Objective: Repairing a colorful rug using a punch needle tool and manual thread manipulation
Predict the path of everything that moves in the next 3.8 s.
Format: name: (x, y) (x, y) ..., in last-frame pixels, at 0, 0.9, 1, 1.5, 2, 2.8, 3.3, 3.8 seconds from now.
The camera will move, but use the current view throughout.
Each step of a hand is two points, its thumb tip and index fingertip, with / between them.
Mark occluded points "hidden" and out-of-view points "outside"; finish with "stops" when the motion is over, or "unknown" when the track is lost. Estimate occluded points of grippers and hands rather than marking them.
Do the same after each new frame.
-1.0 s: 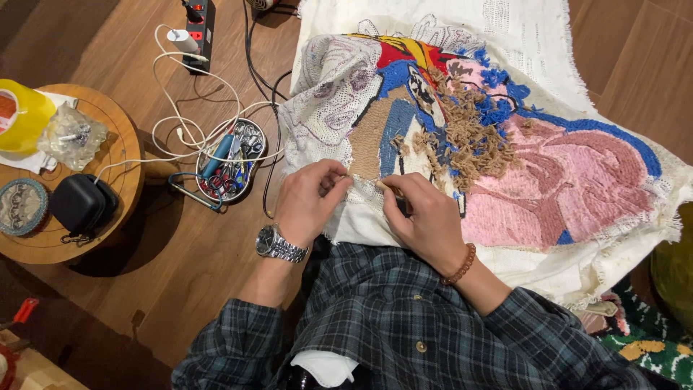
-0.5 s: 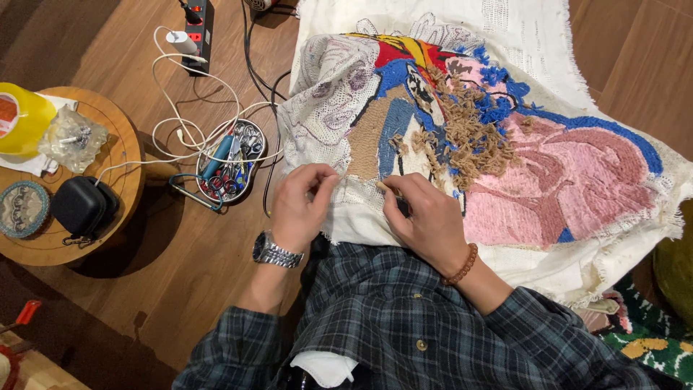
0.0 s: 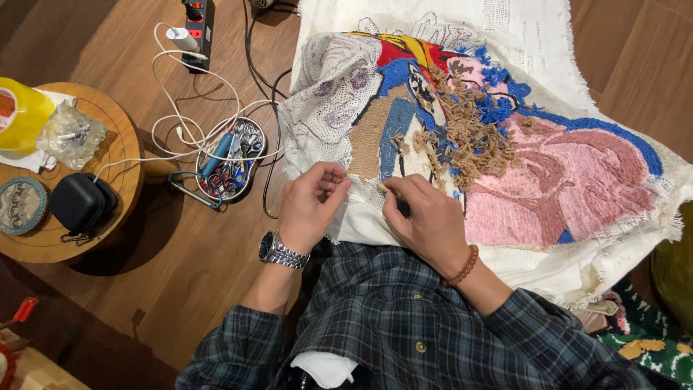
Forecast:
left hand: (348, 183)/(343, 175) (358, 185)/(357, 180) (363, 186)/(359, 179) (363, 186)/(363, 173) (366, 184)/(363, 174) (364, 187)/(364, 182) stops

